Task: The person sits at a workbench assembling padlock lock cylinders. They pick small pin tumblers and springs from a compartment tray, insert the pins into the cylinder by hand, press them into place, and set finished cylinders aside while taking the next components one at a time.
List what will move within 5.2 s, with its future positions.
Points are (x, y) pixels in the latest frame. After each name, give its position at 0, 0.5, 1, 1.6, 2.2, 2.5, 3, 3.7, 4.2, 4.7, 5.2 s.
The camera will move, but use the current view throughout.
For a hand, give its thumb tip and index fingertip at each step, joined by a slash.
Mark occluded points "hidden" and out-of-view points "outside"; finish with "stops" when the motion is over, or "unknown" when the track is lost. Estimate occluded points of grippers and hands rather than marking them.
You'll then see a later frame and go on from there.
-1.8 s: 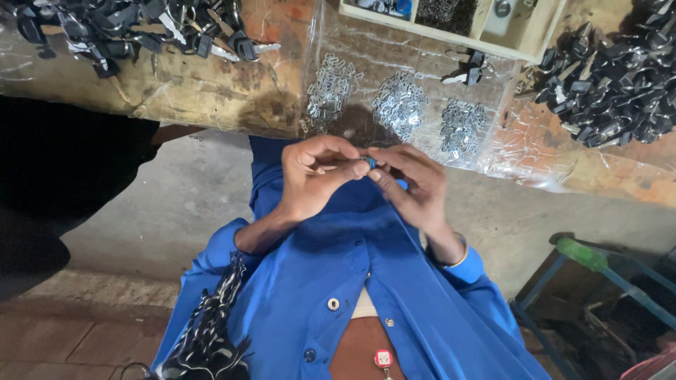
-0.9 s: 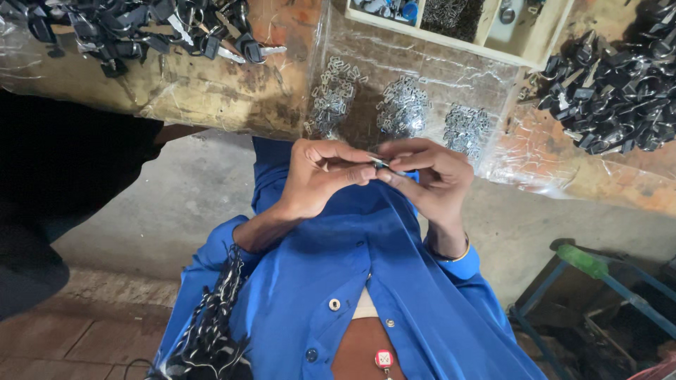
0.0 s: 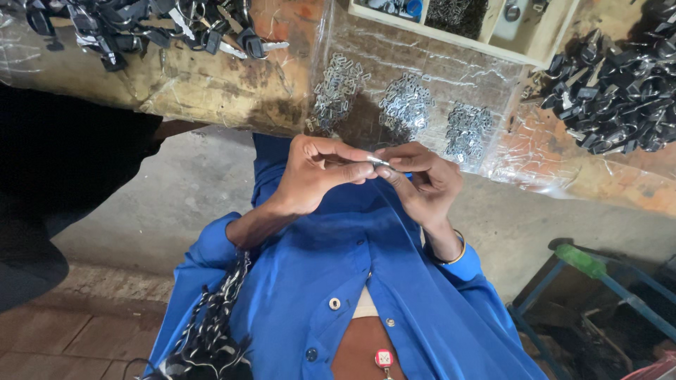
blue-capped metal lock cylinder: (373, 163) (370, 162) (371, 171) (402, 244) hidden hidden hidden hidden hidden hidden hidden
black-headed keys on a ring: (401, 172) (415, 165) (393, 178) hidden hidden hidden hidden hidden hidden hidden hidden
blue-capped metal lock cylinder: hidden hidden hidden hidden hidden hidden outside outside outside (465, 2) (460, 6)
black-headed keys on a ring: hidden hidden hidden hidden (555, 91) (540, 102) (570, 104) (571, 106) (511, 106) (499, 102) (484, 97)
left hand: (364, 169)/(368, 157) (359, 166)/(360, 156) (359, 171)/(359, 162) (353, 224)/(358, 206) (353, 119)/(350, 106) outside outside outside outside (457, 12)/outside (449, 20)/outside
right hand: (384, 166)/(395, 164) (406, 168)/(411, 157) (388, 185)/(388, 176) (426, 209)/(417, 204) (564, 105)/(575, 86) (549, 115)/(553, 96) (578, 117)/(586, 102) (566, 118)/(570, 113) (518, 99)/(528, 104) (477, 56)/(490, 41) (477, 15)/(482, 11)

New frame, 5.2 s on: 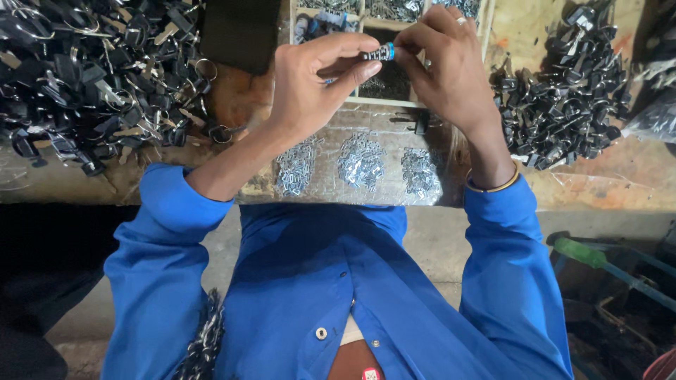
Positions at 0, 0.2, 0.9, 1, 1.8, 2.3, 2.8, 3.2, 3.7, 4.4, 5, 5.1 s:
blue-capped metal lock cylinder: (379, 53) (379, 56) (372, 62) (374, 59) (374, 67) (382, 57) (380, 59) (382, 60) (377, 67) (387, 69) (376, 71) (377, 69)
left hand: (373, 65)/(374, 42) (371, 68)/(372, 44) (371, 74)/(371, 50) (370, 70)/(371, 48) (374, 77)/(373, 54) (373, 71)/(374, 49) (372, 74)/(371, 53) (375, 75)/(373, 55) (374, 76)/(372, 57) (373, 78)/(376, 57) (369, 76)/(371, 64) (369, 76)/(370, 64)
right hand: (401, 54)/(404, 51) (400, 52)/(408, 53) (386, 62)/(388, 55) (397, 60)/(393, 54) (391, 68)/(389, 60) (396, 68)/(402, 57) (396, 59)/(404, 51) (396, 63)/(399, 53) (388, 64)/(387, 58) (398, 57)/(401, 51) (385, 71)/(391, 61) (384, 66)/(392, 58)

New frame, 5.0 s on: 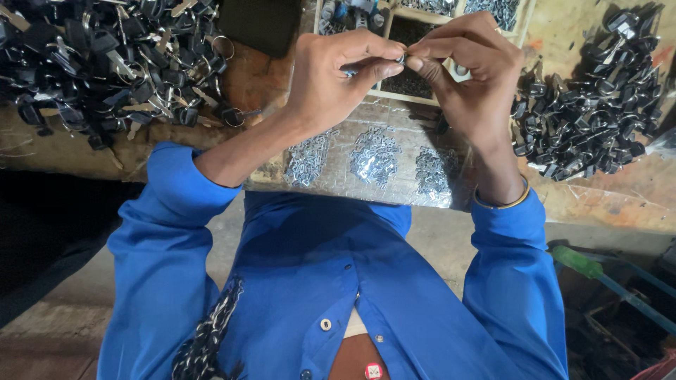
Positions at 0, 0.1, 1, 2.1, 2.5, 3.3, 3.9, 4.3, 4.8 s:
right hand: (412, 60)/(419, 50) (411, 55)/(421, 47) (425, 52)/(418, 45) (417, 56)/(413, 41) (428, 55)/(419, 36) (432, 44)/(435, 40) (420, 40)/(418, 44) (416, 44)/(413, 48) (409, 54)/(412, 44)

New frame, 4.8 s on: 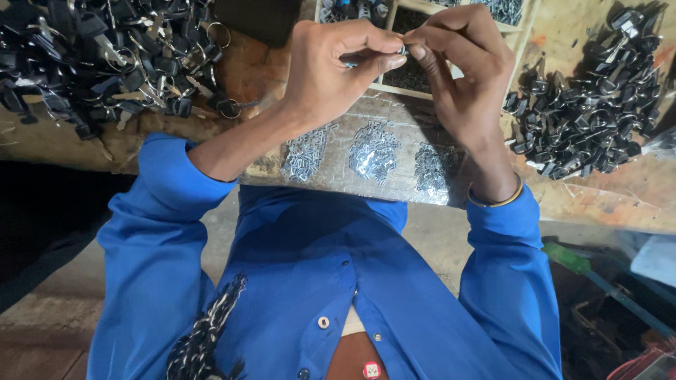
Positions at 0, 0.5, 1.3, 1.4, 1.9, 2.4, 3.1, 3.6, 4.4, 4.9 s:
blue-capped metal lock cylinder: (402, 50) (408, 46) (414, 33) (416, 32) (326, 162) (329, 185) (340, 176) (323, 175) (345, 180) (352, 179)
left hand: (399, 56)/(397, 43) (400, 56)/(399, 42) (398, 43)/(397, 25) (399, 44)/(400, 25) (317, 166)/(311, 153) (325, 193)/(322, 179) (333, 188)/(331, 175) (315, 186)/(314, 175) (338, 193)/(334, 180) (343, 191)/(342, 178)
right hand: (411, 44)/(415, 34) (423, 36)/(421, 33) (457, 114)/(462, 103) (449, 122)/(455, 113) (388, 179)/(403, 171) (379, 195)/(384, 190) (355, 187)/(368, 177) (339, 187)/(337, 172) (376, 181)/(372, 172) (361, 186)/(368, 178)

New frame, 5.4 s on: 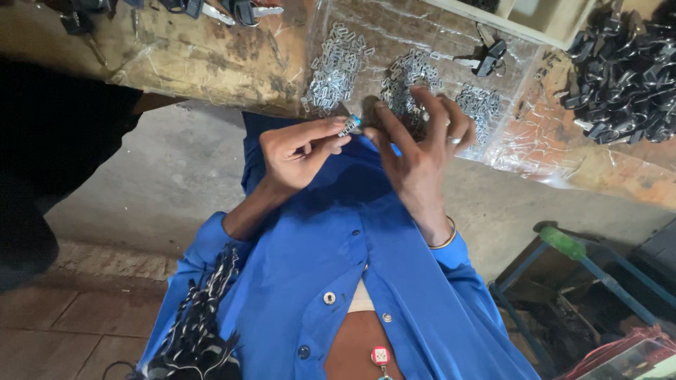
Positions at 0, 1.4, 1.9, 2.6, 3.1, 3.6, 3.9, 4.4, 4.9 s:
blue-capped metal lock cylinder: (350, 125) (364, 130) (362, 130) (361, 127) (368, 132) (366, 141) (364, 139) (370, 136) (374, 138)
left hand: (340, 141)/(339, 124) (346, 142)/(352, 128) (348, 142)/(352, 128) (348, 139)/(350, 125) (352, 145)/(357, 134) (353, 152)/(357, 138) (352, 151)/(354, 137) (361, 149)/(360, 134) (358, 147)/(365, 135)
right hand: (372, 140)/(383, 119) (369, 143)/(387, 131) (366, 143)/(370, 130) (394, 125)/(399, 121) (374, 149)/(396, 137) (412, 149)/(439, 134) (411, 156)/(437, 140) (385, 156)/(392, 151) (380, 152)/(393, 147)

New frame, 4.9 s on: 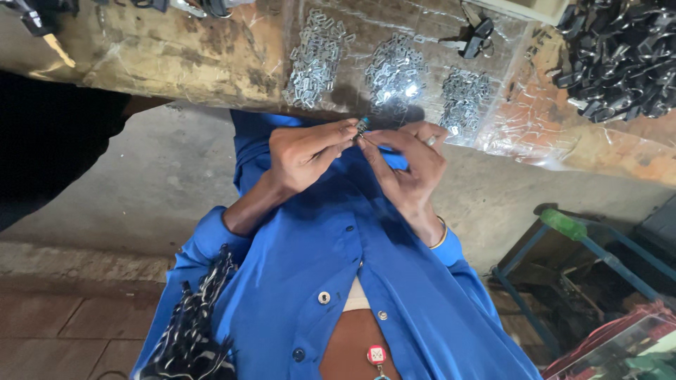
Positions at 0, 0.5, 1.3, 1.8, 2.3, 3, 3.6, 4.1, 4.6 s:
blue-capped metal lock cylinder: (360, 129) (352, 127) (356, 119) (363, 120) (370, 140) (355, 128) (356, 139) hidden hidden
black-headed keys on a ring: (474, 38) (474, 38) (474, 38) (474, 38) (474, 38) (399, 132) (378, 140) hidden hidden
left hand: (346, 139)/(351, 126) (340, 139)/(339, 123) (347, 135)/(344, 118) (348, 137)/(349, 128) (366, 149)/(368, 132) (353, 133)/(350, 118) (354, 150)/(351, 133) (344, 175)/(337, 140) outside
right hand: (368, 143)/(380, 137) (405, 124)/(432, 101) (371, 130)/(377, 128) (362, 136)/(382, 110) (434, 70)/(448, 59) (392, 132)/(401, 117) (369, 148)/(378, 136) (661, 1)/outside (581, 39)/(598, 24)

